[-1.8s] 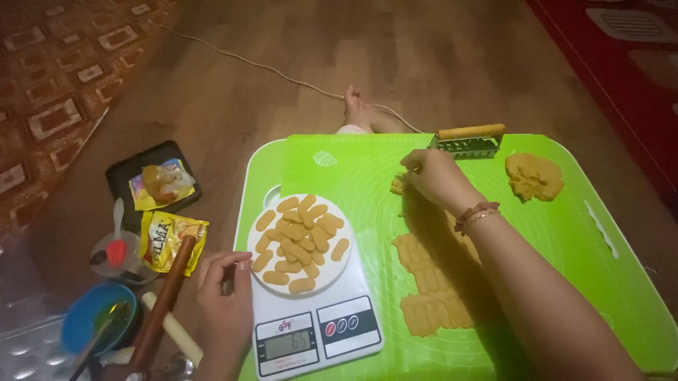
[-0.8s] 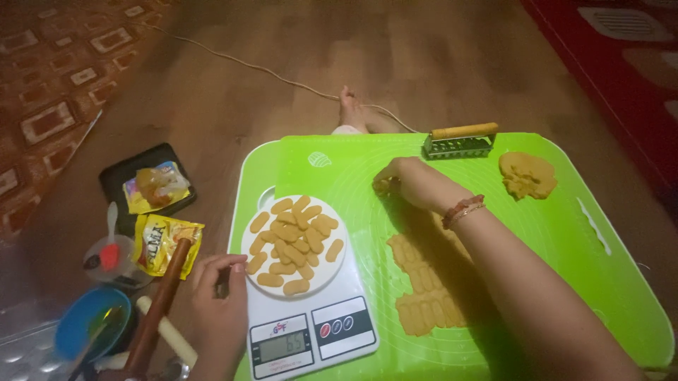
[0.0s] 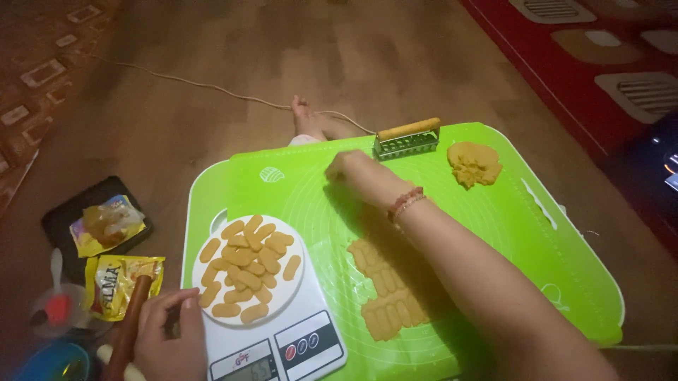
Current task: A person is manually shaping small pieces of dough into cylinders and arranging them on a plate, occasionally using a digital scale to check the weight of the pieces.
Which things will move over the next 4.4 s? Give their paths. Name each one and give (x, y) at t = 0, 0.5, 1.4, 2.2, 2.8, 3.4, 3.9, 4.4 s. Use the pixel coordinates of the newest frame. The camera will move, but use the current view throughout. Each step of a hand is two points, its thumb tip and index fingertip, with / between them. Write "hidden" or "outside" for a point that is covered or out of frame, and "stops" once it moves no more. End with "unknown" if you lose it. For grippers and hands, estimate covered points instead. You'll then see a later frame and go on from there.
small oblong dough piece: hidden hidden hidden (417, 182) (420, 180) (348, 284) (344, 297) (348, 299)
left hand: (192, 308)/(196, 299) (203, 304)/(202, 294) (191, 310)/(197, 297) (192, 310)/(196, 299) (194, 311)/(195, 296) (351, 300)/(350, 285) (340, 301)/(344, 293) (344, 310)/(343, 300)
right hand: (335, 189)/(340, 190) (419, 156)/(399, 144) (415, 183)/(408, 179) (413, 184)/(414, 174) (428, 177)/(424, 167) (358, 292)/(349, 278) (361, 329)/(357, 275) (366, 319)/(362, 275)

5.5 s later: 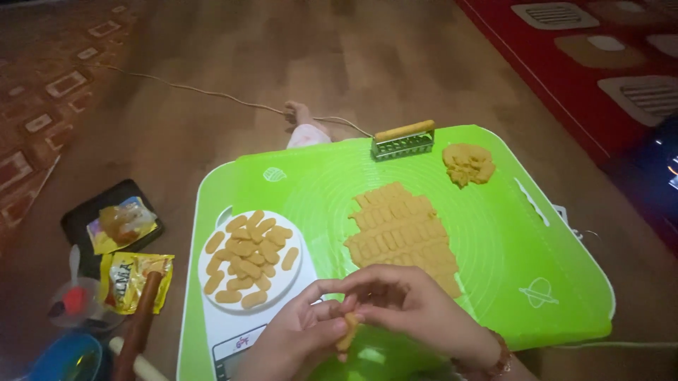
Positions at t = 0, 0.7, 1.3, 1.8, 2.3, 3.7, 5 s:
small oblong dough piece: (347, 330) (326, 318) (340, 339) (364, 328) hidden (371, 330) hidden
left hand: (344, 326)/(354, 294) (318, 316)/(325, 287) (337, 337)/(338, 294) (359, 335)/(351, 292) (364, 336)/(334, 282) (371, 343)/(340, 283) (247, 271)/(244, 263)
right hand: (359, 322)/(335, 290) (463, 172)/(459, 169) (350, 373)/(327, 326) (347, 348)/(348, 332) (346, 350)/(338, 334) (344, 358)/(343, 329) (437, 244)/(440, 223)

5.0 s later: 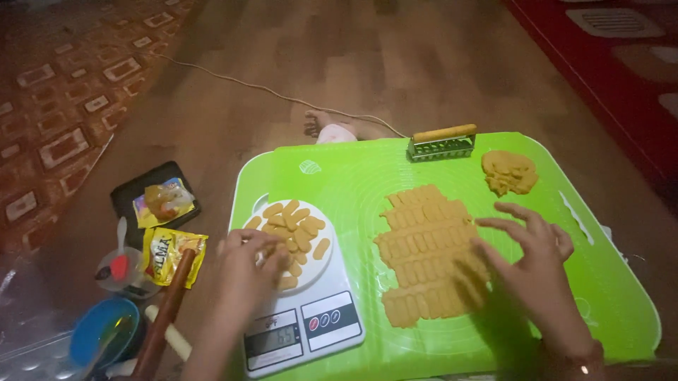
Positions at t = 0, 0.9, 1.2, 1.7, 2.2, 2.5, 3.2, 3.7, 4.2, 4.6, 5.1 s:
small oblong dough piece: hidden hidden hidden (433, 189) (442, 192) (419, 219) (395, 286) (384, 287) (395, 315) (403, 316) (413, 318)
left hand: (282, 255)/(280, 248) (214, 270)/(218, 259) (210, 273)/(214, 261) (218, 270)/(224, 258) (228, 269)/(233, 256) (288, 264)/(292, 250) (387, 300)/(391, 287) (379, 298)/(378, 280) (394, 322)/(382, 281) (403, 329)/(382, 268) (411, 332)/(383, 270)
right hand: (474, 247)/(478, 226) (436, 189)/(433, 191) (429, 193)/(433, 190) (431, 190)/(431, 184) (448, 192)/(437, 184) (430, 219)/(418, 207) (406, 294)/(391, 269) (400, 297)/(385, 275) (390, 329)/(380, 305) (390, 331)/(386, 313) (388, 334)/(389, 323)

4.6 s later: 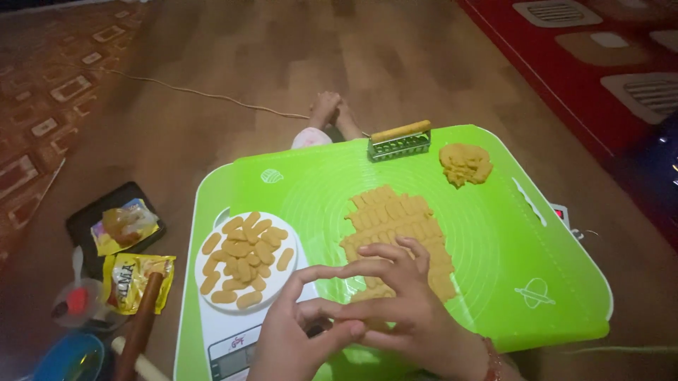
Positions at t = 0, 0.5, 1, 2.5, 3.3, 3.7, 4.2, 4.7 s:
small oblong dough piece: (360, 320) (370, 321) (380, 322) (372, 320) (351, 311) (325, 301) (295, 290) (268, 280)
left hand: (361, 333)/(339, 274) (370, 336)/(342, 275) (377, 332)/(352, 273) (364, 329)/(344, 268) (343, 324)/(342, 284) (274, 291)/(272, 270) (268, 285)/(268, 279) (178, 289)/(187, 282)
right hand: (344, 337)/(339, 320) (341, 341)/(343, 330) (347, 339)/(361, 326) (362, 363)/(353, 312) (367, 372)/(363, 296) (383, 311)/(381, 275) (393, 297)/(390, 268) (454, 193)/(452, 185)

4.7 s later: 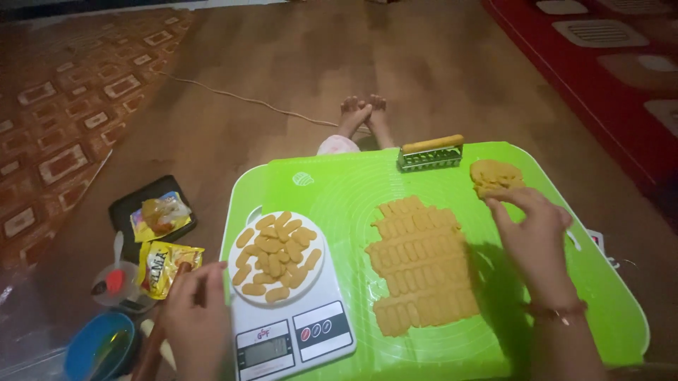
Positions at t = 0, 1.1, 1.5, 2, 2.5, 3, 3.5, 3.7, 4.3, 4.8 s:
small oblong dough piece: hidden (414, 203) (415, 202) (396, 252) (382, 300) hidden hidden hidden (396, 317) (394, 310)
left hand: (216, 277)/(224, 272) (204, 283)/(213, 276) (209, 285)/(218, 278) (316, 283)/(326, 266) (377, 313)/(381, 306) (384, 319)/(391, 323) (389, 330)/(394, 328) (390, 327)/(395, 324) (387, 321)/(392, 314) (391, 320)/(397, 319)
right hand: (489, 207)/(487, 199) (415, 203)/(416, 203) (414, 203)/(411, 195) (411, 246)/(399, 239) (394, 315)/(391, 294) (376, 318)/(373, 310) (372, 321)/(364, 310) (371, 323)/(366, 305) (373, 327)/(379, 311) (375, 326)/(373, 300)

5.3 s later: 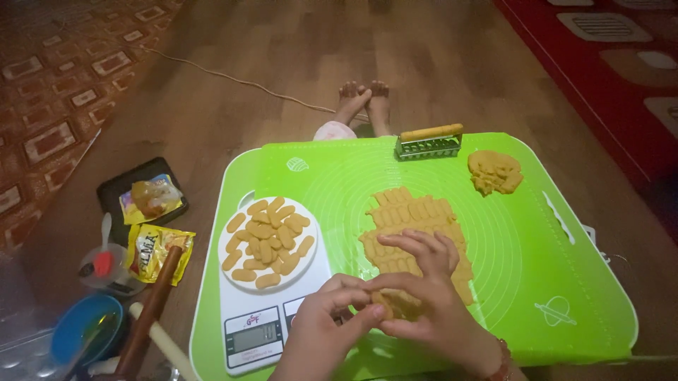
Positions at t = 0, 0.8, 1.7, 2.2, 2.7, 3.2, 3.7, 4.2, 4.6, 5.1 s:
small oblong dough piece: (382, 305) (379, 312) (333, 275) (240, 256) (243, 243) (250, 234) hidden hidden hidden hidden
left hand: (381, 315)/(382, 315) (379, 309)/(379, 316) (343, 289)/(345, 270) (244, 258)/(246, 252) (233, 249)/(233, 248) (198, 257)/(192, 248) (191, 263)/(188, 255) (199, 264)/(195, 255) stops
right hand: (373, 320)/(367, 294) (373, 362)/(355, 291) (381, 304)/(381, 267) (405, 279)/(404, 248) (414, 273)/(413, 247) (457, 190)/(471, 192) (402, 188)/(395, 175) (400, 189)/(394, 185) (404, 190)/(402, 192) (406, 193)/(405, 199)

